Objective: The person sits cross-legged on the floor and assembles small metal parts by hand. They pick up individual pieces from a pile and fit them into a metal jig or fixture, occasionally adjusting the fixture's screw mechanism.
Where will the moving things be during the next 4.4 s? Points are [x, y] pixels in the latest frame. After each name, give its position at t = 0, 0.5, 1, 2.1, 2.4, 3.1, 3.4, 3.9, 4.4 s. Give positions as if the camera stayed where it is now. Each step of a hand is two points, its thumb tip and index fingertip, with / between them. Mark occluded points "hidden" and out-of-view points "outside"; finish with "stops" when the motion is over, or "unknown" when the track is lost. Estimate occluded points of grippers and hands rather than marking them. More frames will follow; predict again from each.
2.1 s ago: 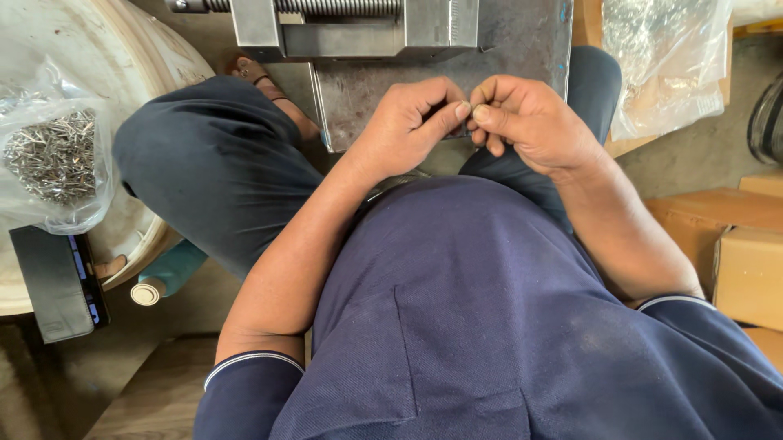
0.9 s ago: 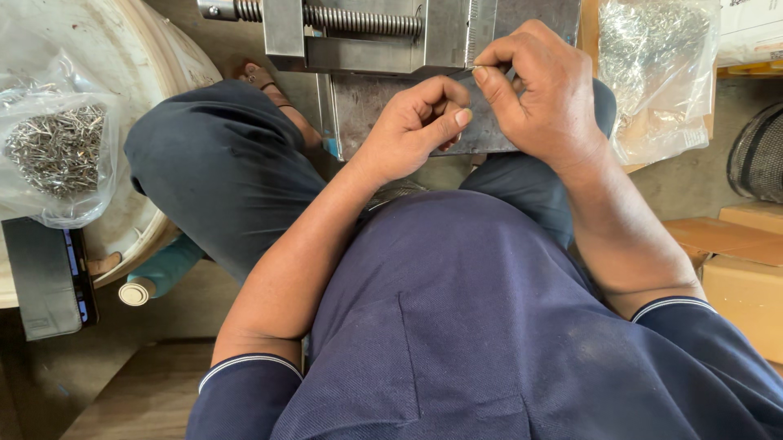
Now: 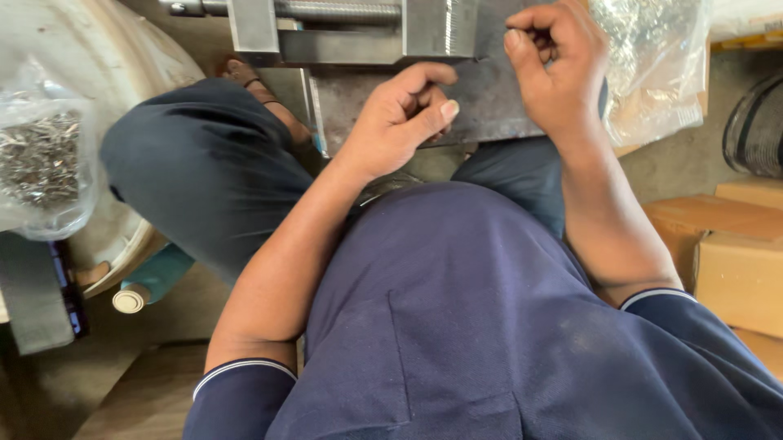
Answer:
small metal pin: [482, 59] [483, 49] [482, 61] [460, 100] [465, 89] [454, 61] [452, 59] [451, 56] hidden
left hand: [451, 109]/[457, 83] [454, 109]/[459, 93] [455, 109]/[459, 92] [459, 110]/[451, 117] [458, 112]/[449, 109] [459, 118]/[461, 87] [459, 118]/[465, 80] stops
right hand: [516, 34]/[517, 29] [492, 57]/[493, 47] [488, 64]/[490, 59] [467, 93]/[471, 91] [471, 85]/[478, 83] [462, 59]/[468, 55] [459, 57]/[466, 54] [455, 56]/[469, 49] [450, 55]/[467, 46]

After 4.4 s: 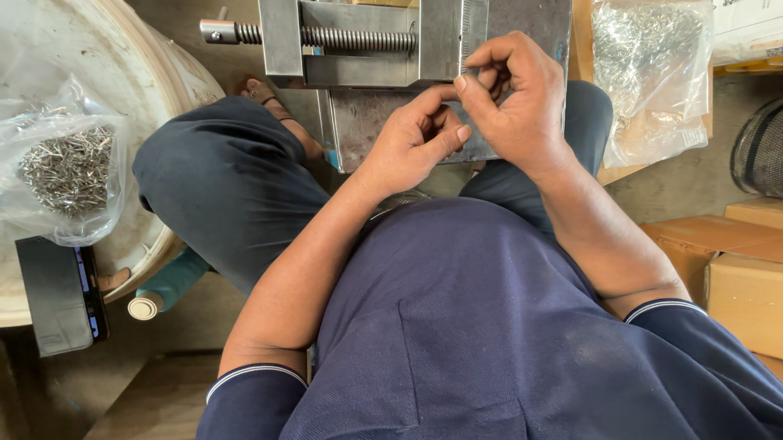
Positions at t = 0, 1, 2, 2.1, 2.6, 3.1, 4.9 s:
steel screw vise: [373, 43] [411, 32] [413, 49] [406, 40] [422, 19] [420, 25] [398, 22]
left hand: [467, 134]/[474, 94] [260, 14]/[266, 23] outside/[267, 20] outside/[270, 15] outside outside outside
right hand: [460, 76]/[477, 68] [482, 49]/[494, 16] [478, 88]/[516, 7] [486, 90]/outside [491, 79]/outside [490, 77]/outside [466, 86]/[505, 7]

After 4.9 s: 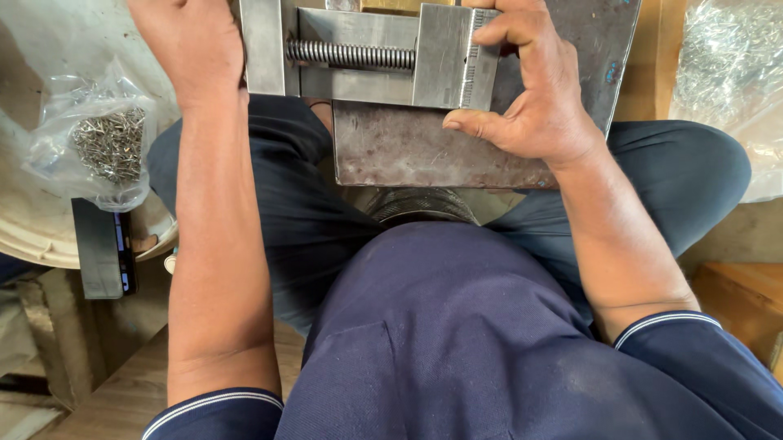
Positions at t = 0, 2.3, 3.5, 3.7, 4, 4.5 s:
steel screw vise: [367, 56] [380, 23] stops
short brass bar: [398, 5] hidden [501, 27] hidden hidden hidden
left hand: outside/[201, 4] [434, 101]/outside [438, 96]/outside unknown

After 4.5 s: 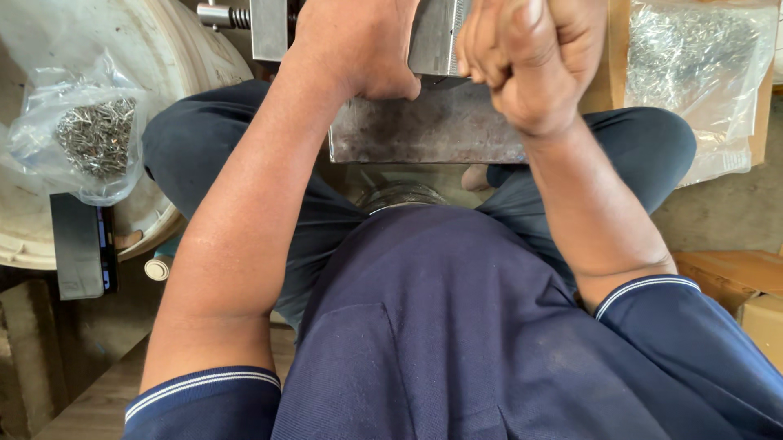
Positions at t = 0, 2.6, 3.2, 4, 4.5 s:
steel screw vise: [361, 27] [361, 27] [367, 30] [351, 39] [359, 47]
short brass bar: hidden hidden [467, 86] [539, 58] [540, 68]
left hand: [403, 85]/[405, 13] [414, 98]/[418, 9] [413, 95]/outside outside [442, 11]/outside

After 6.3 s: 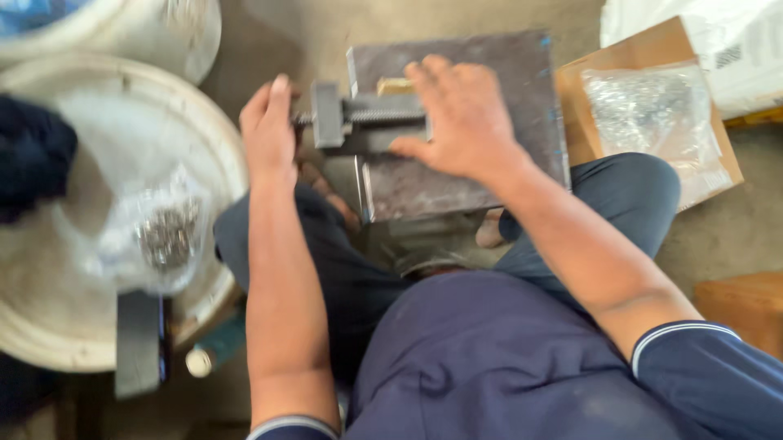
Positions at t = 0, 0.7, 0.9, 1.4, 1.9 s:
steel screw vise: [389, 116] [366, 123] [375, 125] [372, 103] [393, 107]
left hand: [282, 80]/[300, 96] [270, 98]/[283, 110] [268, 93]/[275, 87] [272, 115]/[257, 103] [272, 102]/[247, 77]
right hand: [401, 146]/[415, 70] [395, 143]/[403, 84] [398, 144]/[406, 87] [406, 144]/[427, 48] [469, 164]/[500, 98]

